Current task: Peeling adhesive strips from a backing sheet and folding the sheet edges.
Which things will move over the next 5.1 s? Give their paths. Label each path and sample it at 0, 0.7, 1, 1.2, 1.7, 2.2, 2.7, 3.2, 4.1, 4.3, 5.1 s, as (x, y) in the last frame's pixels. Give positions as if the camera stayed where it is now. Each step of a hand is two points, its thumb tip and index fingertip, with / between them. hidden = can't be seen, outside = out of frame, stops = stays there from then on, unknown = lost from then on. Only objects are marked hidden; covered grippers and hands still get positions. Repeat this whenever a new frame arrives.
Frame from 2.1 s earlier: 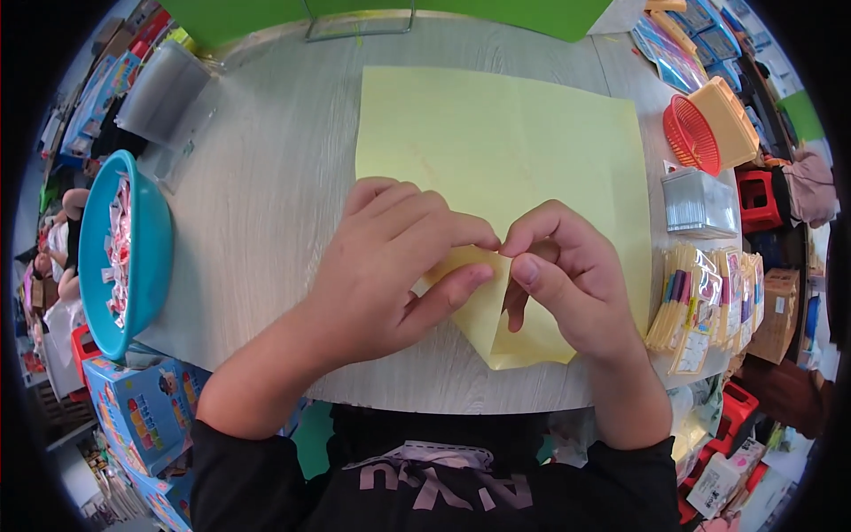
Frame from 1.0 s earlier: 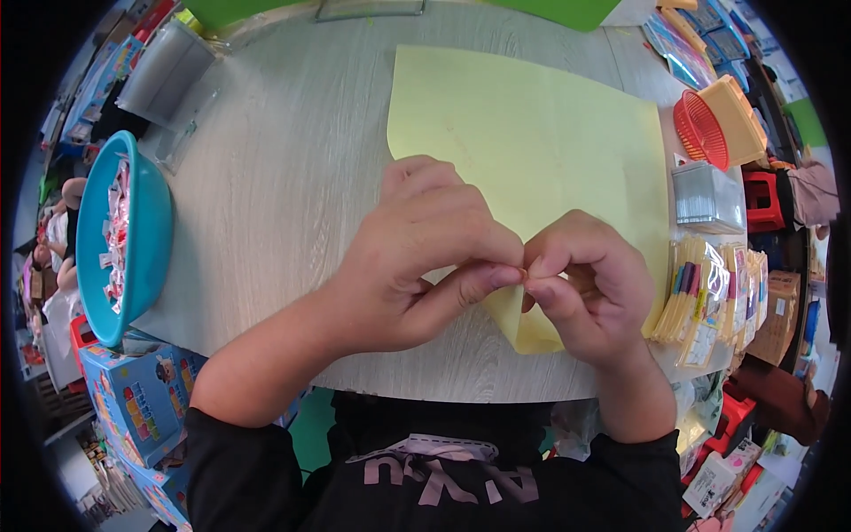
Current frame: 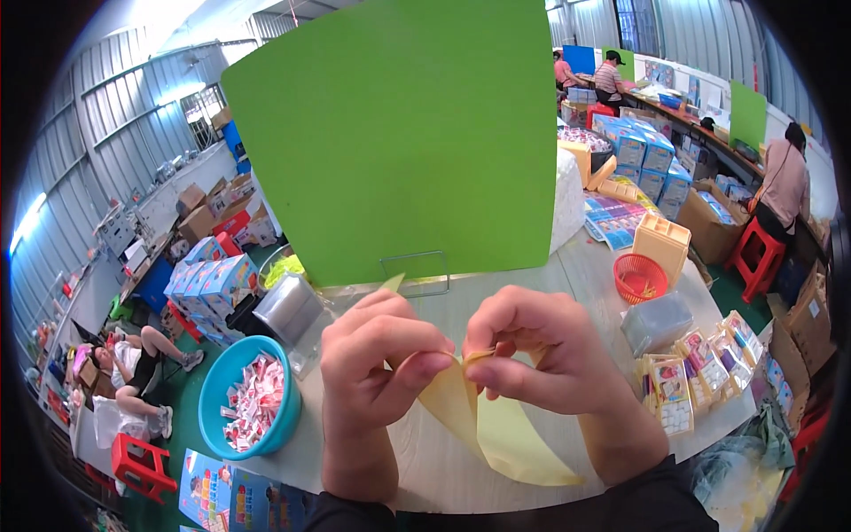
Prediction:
large yellow backing sheet: (495, 419) (480, 383) (464, 376) (461, 371) (451, 357) (448, 356) (436, 345) (432, 327) (427, 345) (440, 345) (436, 340)
narrow yellow paper strip: hidden (493, 335) (491, 347) (491, 340) (496, 345) (522, 357) (477, 359) (473, 289) (486, 275) (518, 259) (531, 272)
left hand: (458, 355)/(437, 345) (479, 340)/(457, 322) (467, 336)/(445, 320) (460, 327)/(440, 316) (433, 313)/(419, 304) (402, 301)/(398, 295) (393, 288)/(393, 285) (377, 259)/(383, 259) (363, 238)/(373, 241) (372, 234)/(381, 238) (363, 228)/(372, 233)
right hand: (469, 373)/(474, 351) (471, 368)/(480, 350) (470, 375)/(481, 361) (467, 379)/(477, 360) (463, 379)/(475, 362) (463, 389)/(480, 378) (460, 395)/(467, 381) (461, 382)/(464, 373) (475, 356)/(475, 360) (473, 342)/(480, 342) (475, 334)/(477, 343)

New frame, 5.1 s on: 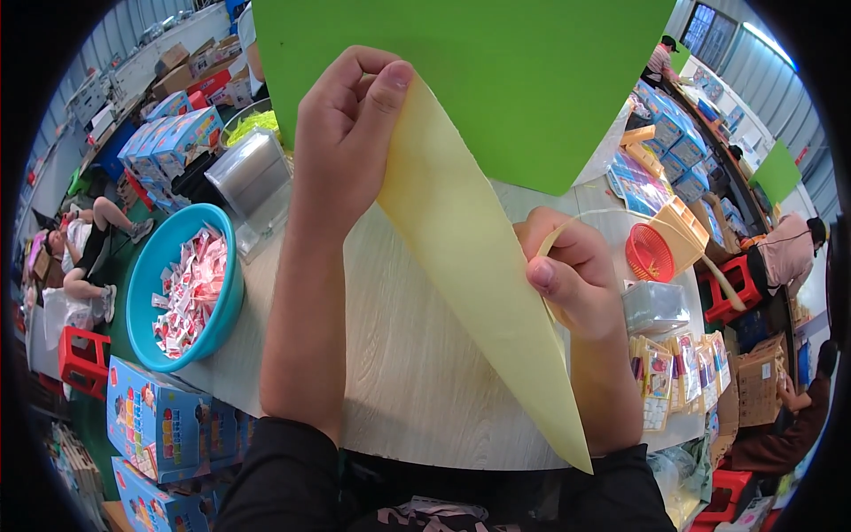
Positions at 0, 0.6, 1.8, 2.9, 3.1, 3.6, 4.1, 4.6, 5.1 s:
large yellow backing sheet: (472, 259) (465, 261) (462, 258) (456, 240) (453, 233) (491, 208) (550, 191) (533, 182) (526, 197)
narrow yellow paper strip: (638, 215) (610, 243) (614, 321) (616, 303) (618, 260) (573, 290) (591, 281) (601, 282) (564, 296)
left hand: (401, 62)/(406, 78) (375, 55)/(385, 71) (347, 53)/(360, 68) (316, 67)/(330, 78) (316, 66)/(329, 76) (430, 90)/(417, 65) (532, 185)/(532, 192) (524, 183)/(484, 201) (519, 188)/(475, 206)
right hand: (536, 268)/(524, 279) (561, 256)/(525, 253) (545, 271)/(541, 270) (527, 250)/(529, 253) (513, 252)/(505, 270) (510, 241)/(513, 262) (503, 243)/(502, 254) (514, 250)/(507, 263) (507, 265)/(518, 262)

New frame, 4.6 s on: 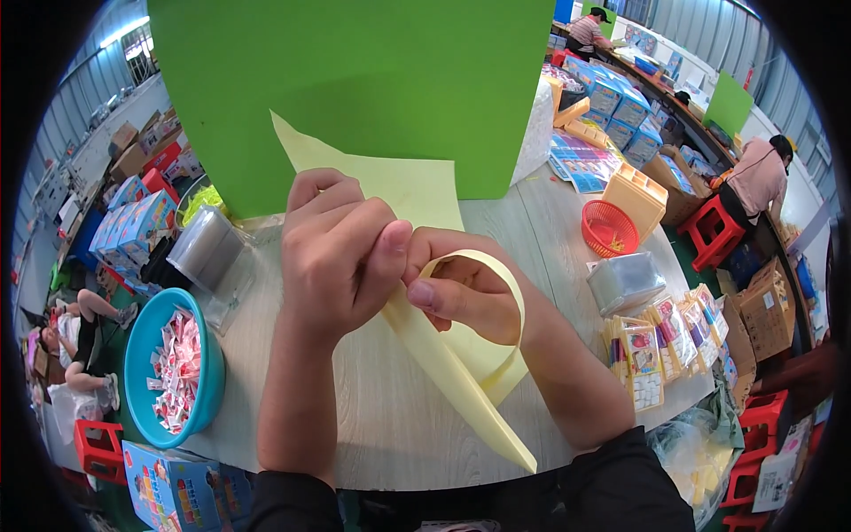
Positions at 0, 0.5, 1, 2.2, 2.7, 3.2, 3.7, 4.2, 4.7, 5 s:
large yellow backing sheet: (419, 213) (416, 230) (407, 254) (390, 272) (383, 268) (390, 248) (382, 255) (376, 273) (369, 283) (372, 284)
narrow yellow paper strip: (516, 293) (479, 316) (479, 331) (518, 313) (524, 345) (507, 358) (508, 361) (523, 338) (503, 359) (522, 376)
left hand: (408, 218)/(382, 244) (406, 223)/(374, 251) (399, 220)/(367, 249) (378, 205)/(350, 238) (351, 192)/(328, 227) (352, 189)/(326, 225) (348, 187)/(324, 222) (337, 179)/(319, 216) (329, 174)/(310, 210) (319, 174)/(301, 209)
right hand: (407, 288)/(417, 297) (406, 303)/(427, 293) (406, 308)/(432, 313) (399, 327)/(424, 324) (404, 325)/(432, 313) (406, 329)/(432, 330) (396, 339)/(428, 325) (401, 335)/(433, 336) (426, 324)/(430, 333) (427, 325)/(434, 337)

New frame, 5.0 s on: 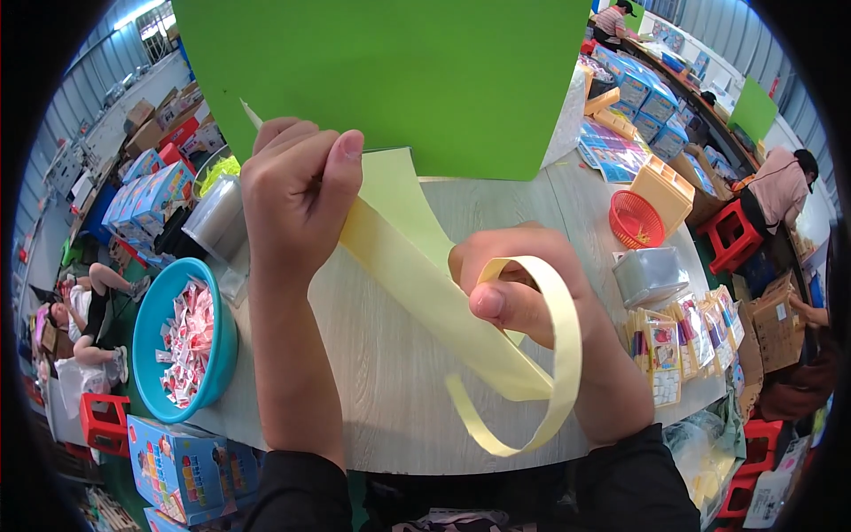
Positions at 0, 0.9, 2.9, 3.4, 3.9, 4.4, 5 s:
large yellow backing sheet: (410, 253) (406, 256) (411, 253) (416, 244) (408, 177) (399, 204) (477, 220)
narrow yellow paper strip: (566, 359) (561, 340) (645, 316) (688, 325) (691, 333) (546, 388) (607, 342)
left hand: (355, 134)/(332, 172) (335, 130)/(318, 164) (292, 125)/(291, 145) (291, 119)/(293, 134) (232, 100)/(255, 168) (223, 95)/(249, 171) (296, 100)/(297, 176)
right hand: (472, 299)/(474, 313) (493, 294)/(479, 295) (534, 251)/(518, 264) (633, 247)/(586, 255) (683, 197)/(657, 205) (553, 364)/(549, 357) (580, 336)/(565, 300)

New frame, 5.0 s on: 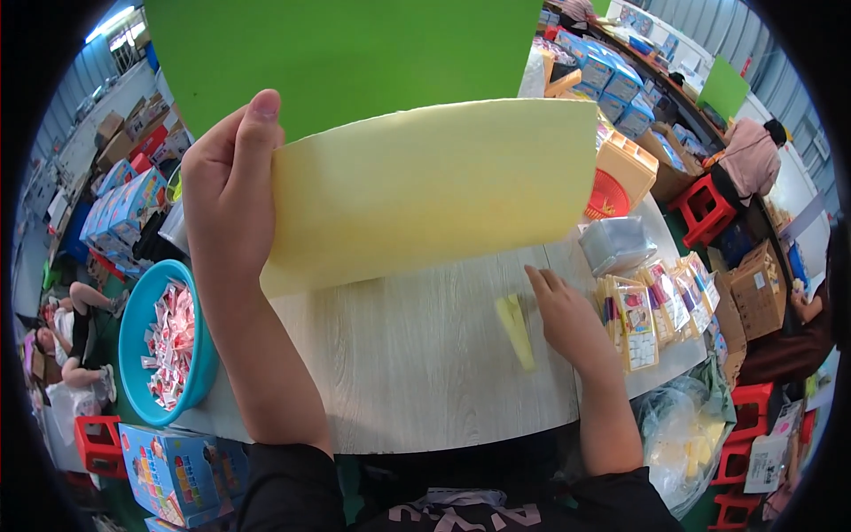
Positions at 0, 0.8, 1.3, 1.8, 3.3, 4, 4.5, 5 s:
large yellow backing sheet: (432, 189) (407, 242) (433, 325) (427, 357) (427, 366) (430, 383) (436, 385) (439, 384)
left hand: (264, 91)/(267, 161) (109, 222)/(167, 237) (301, 360)/(302, 359) (387, 461)/(374, 442) (365, 426)/(359, 417) (423, 462)/(416, 453) (447, 457)/(439, 446) (433, 444)/(429, 437)
right hand: (551, 304)/(533, 270) (527, 270)/(535, 231) (530, 389)/(515, 381) (516, 424)/(505, 410) (505, 388)/(509, 387) (509, 434)/(513, 420) (505, 435)/(510, 420) (500, 423)/(499, 403)

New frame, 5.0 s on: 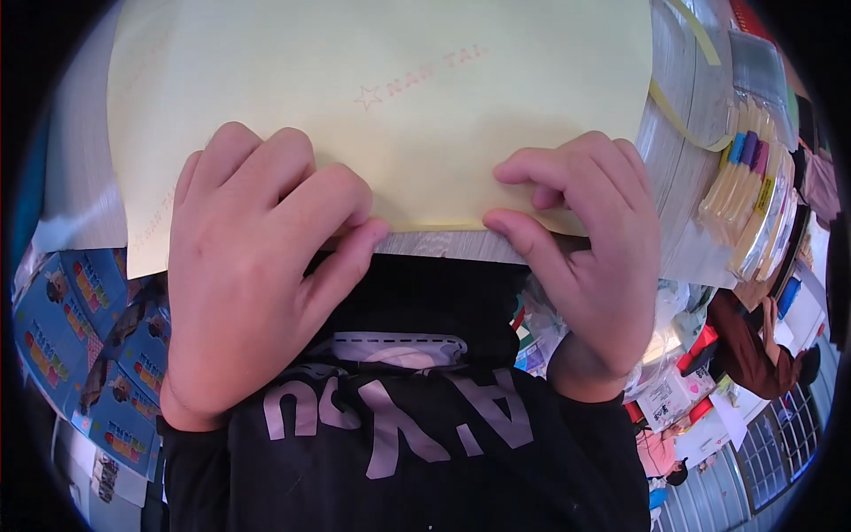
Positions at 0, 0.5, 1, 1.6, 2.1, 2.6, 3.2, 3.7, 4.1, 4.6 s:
large yellow backing sheet: (386, 80) (383, 66) (380, 62) (382, 69) (383, 63) (384, 52) (385, 37) (378, 29) outside outside
left hand: (340, 229)/(328, 219) (392, 273)/(411, 227) (390, 239)/(419, 210) (376, 244)/(416, 212) (345, 251)/(397, 207) (295, 246)/(304, 186) (262, 235)/(199, 148) (208, 236)/(132, 130) (157, 201)/(95, 130) (130, 161)/(121, 130)
right hand: (502, 217)/(522, 176) (473, 207)/(494, 169) (469, 219)/(495, 177) (551, 232)/(556, 198) (571, 245)/(555, 226) (577, 258)/(546, 239) (564, 259)/(540, 237) (567, 260)/(541, 238) (585, 263)/(552, 237) (584, 257)/(569, 242)

